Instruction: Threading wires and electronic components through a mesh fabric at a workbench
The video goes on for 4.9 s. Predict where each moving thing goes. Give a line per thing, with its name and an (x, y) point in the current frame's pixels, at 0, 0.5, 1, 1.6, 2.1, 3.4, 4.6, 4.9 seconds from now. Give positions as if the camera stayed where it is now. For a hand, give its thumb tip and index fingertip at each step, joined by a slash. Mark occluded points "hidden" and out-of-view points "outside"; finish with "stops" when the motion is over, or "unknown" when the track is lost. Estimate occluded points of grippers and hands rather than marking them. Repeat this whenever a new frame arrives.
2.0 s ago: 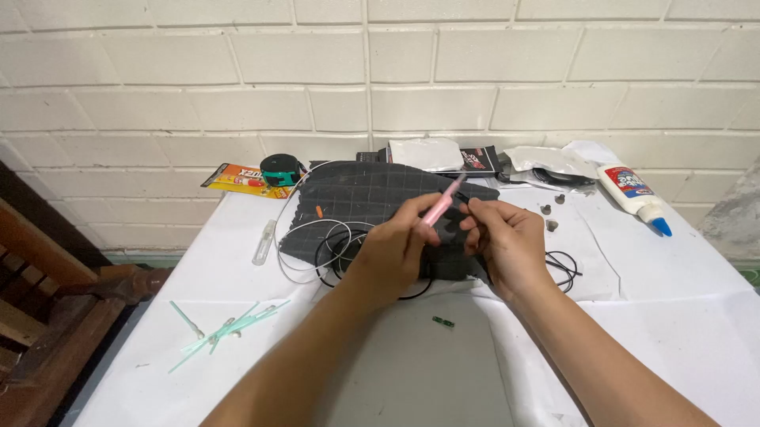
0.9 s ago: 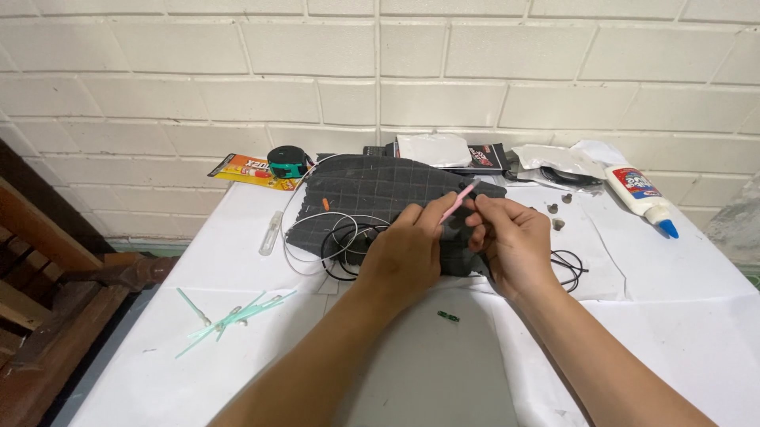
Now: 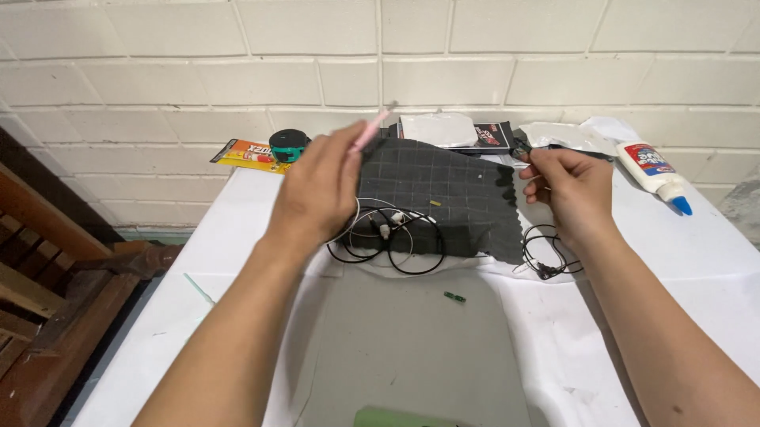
pink-handled small brush tool: (370, 129) (440, 173) (449, 182) (451, 184) (436, 171) (432, 174) (442, 179) (445, 185)
small black plastic component: (522, 146) (485, 164) (471, 174) (473, 169) (471, 167) stops
left hand: (354, 151)/(362, 123) (424, 194)/(433, 175) (434, 199)/(436, 197) (434, 202)/(431, 200) (423, 191)/(426, 180) (421, 189)/(424, 182) (429, 197)/(428, 194) (430, 206)/(434, 198)
right hand: (532, 152)/(525, 158) (491, 166)/(484, 174) (475, 175)/(466, 184) stops

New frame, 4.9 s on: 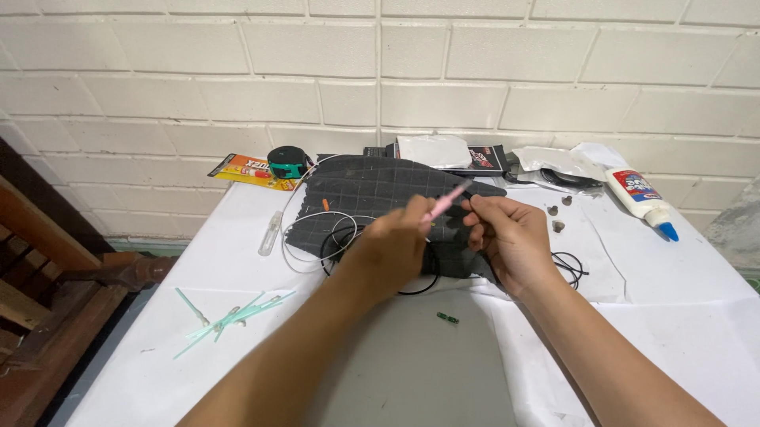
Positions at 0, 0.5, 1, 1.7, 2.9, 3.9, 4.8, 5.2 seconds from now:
right hand: (473, 197)/(464, 204) (474, 199)/(466, 204) (477, 201)/(467, 206) (462, 203)/(465, 199) (465, 208)/(475, 202) (474, 207)/(484, 200) stops

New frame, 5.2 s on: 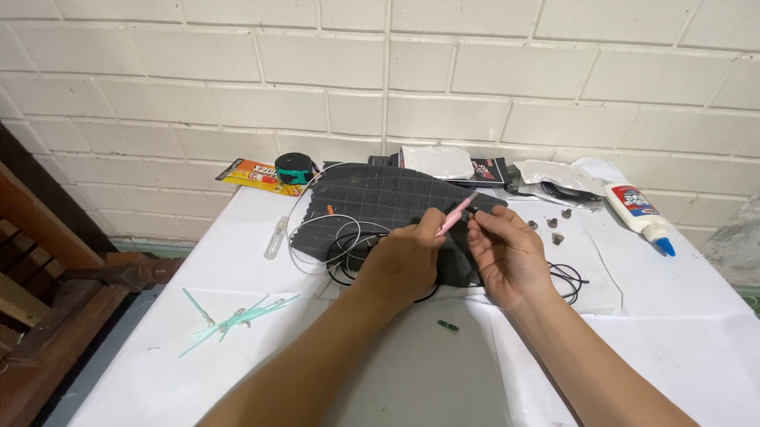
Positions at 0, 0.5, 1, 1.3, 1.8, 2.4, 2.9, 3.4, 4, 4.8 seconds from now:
pink-handled small brush tool: (454, 217) (455, 220) (457, 222) (453, 219) (467, 224) (434, 200) (454, 216) (462, 220) stops
small black plastic component: (470, 210) (472, 211) (475, 211) (472, 212) (473, 204) (459, 211) (467, 211) (484, 202) (477, 203) (467, 208)
left hand: (436, 239)/(438, 234) (442, 241)/(438, 238) (450, 242)/(441, 242) (438, 241)/(436, 234) (452, 247)/(446, 245) (427, 228)/(422, 215) (447, 237)/(450, 214) (450, 244)/(450, 232) (438, 240)/(447, 229) (427, 238)/(443, 225)
right hand: (481, 216)/(491, 211) (484, 216)/(492, 209) (487, 218)/(493, 206) (483, 219)/(489, 207) (487, 217)/(495, 203) (472, 223)/(479, 206) (462, 215)/(457, 213) (479, 207)/(463, 202) (475, 211)/(472, 206) (468, 217)/(467, 209)

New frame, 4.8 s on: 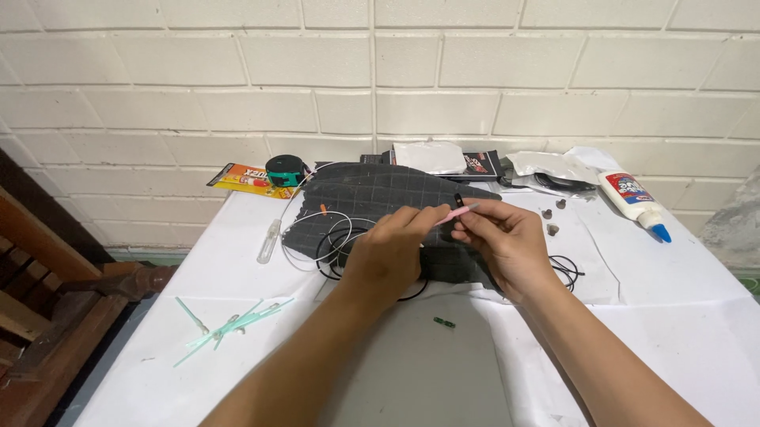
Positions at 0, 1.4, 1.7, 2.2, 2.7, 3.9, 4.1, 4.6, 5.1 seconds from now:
pink-handled small brush tool: (451, 216) (438, 201) (444, 214) (458, 220) (454, 229) (417, 210) (449, 227) (447, 221) (445, 218)
left hand: (419, 235)/(434, 221) (417, 220)/(434, 198) (425, 229)/(439, 211) (421, 242)/(442, 224) (426, 240)/(444, 226) (409, 218)/(427, 202) (433, 237)/(449, 223) (429, 232)/(442, 219) (426, 229)/(441, 211)
right hand: (459, 213)/(459, 204) (470, 215)/(466, 202) (463, 213)/(462, 199) (466, 227)/(464, 201) (462, 232)/(457, 205) (472, 227)/(470, 197) (459, 229)/(457, 194) (463, 229)/(462, 197) (468, 216)/(466, 201)

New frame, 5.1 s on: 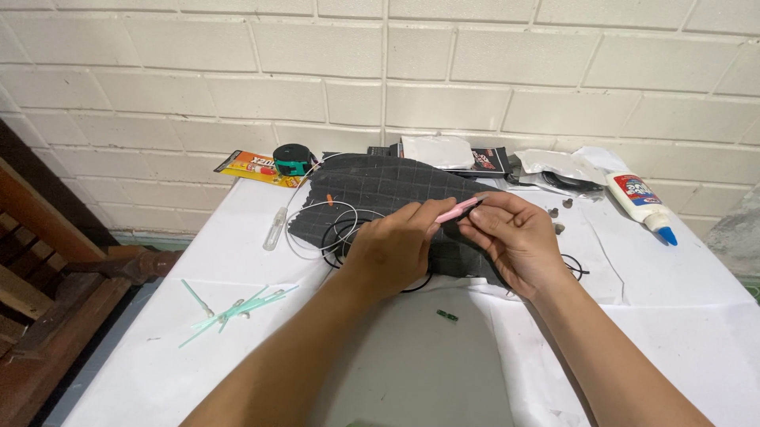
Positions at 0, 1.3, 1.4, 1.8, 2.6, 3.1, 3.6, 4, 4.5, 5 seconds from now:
small black plastic component: (471, 208) (492, 198) (496, 197) (491, 198) (489, 201) (491, 204) (478, 206) (470, 192) (466, 196) (475, 198)
left hand: (433, 223)/(449, 206) (436, 216)/(447, 207) (433, 216)/(444, 210) (438, 215)/(449, 209) (437, 217)/(455, 208) (436, 222)/(455, 199) (439, 224)/(455, 206) (449, 228)/(462, 209) (418, 221)/(429, 202) (436, 230)/(446, 216)
right hand: (475, 212)/(474, 197) (494, 204)/(497, 192) (497, 204)/(502, 191) (492, 204)/(497, 190) (483, 210)/(493, 195) (488, 210)/(501, 200) (481, 215)/(491, 207) (482, 206)/(492, 205) stops

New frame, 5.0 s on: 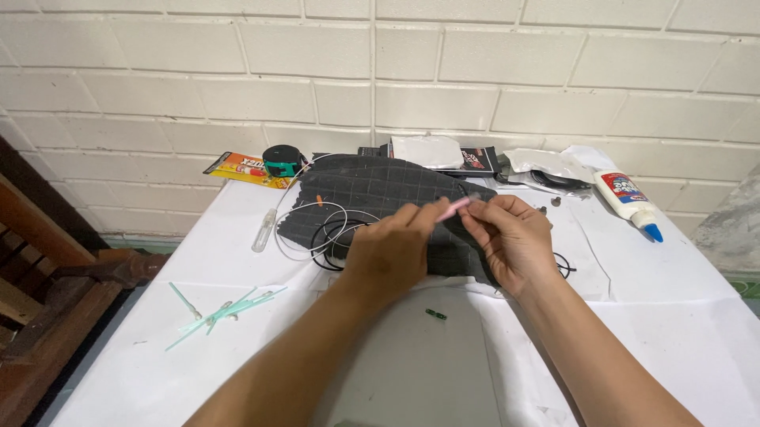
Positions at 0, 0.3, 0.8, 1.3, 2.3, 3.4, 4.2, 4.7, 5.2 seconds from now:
pink-handled small brush tool: (452, 209) (449, 208) (424, 193) (458, 221) (371, 167) (453, 198) (453, 194) (399, 173) hidden
small black plastic component: (464, 197) (461, 196) (456, 202) (475, 204) (516, 190) (467, 198) (461, 199) (483, 198) (547, 172)
left hand: (426, 230)/(435, 215) (423, 234)/(434, 212) (405, 214)/(418, 191) (438, 233)/(453, 220) (354, 182)/(367, 160) (430, 219)/(449, 192) (421, 229)/(446, 193) (378, 203)/(391, 171) (359, 177)/(355, 178)
right hand: (471, 203)/(486, 205) (469, 204)/(483, 205) (465, 213)/(476, 205) (474, 224)/(477, 188) (510, 205)/(518, 177) (481, 201)/(479, 198) (472, 205)/(473, 204) (499, 193)/(506, 192) (558, 184)/(564, 178)

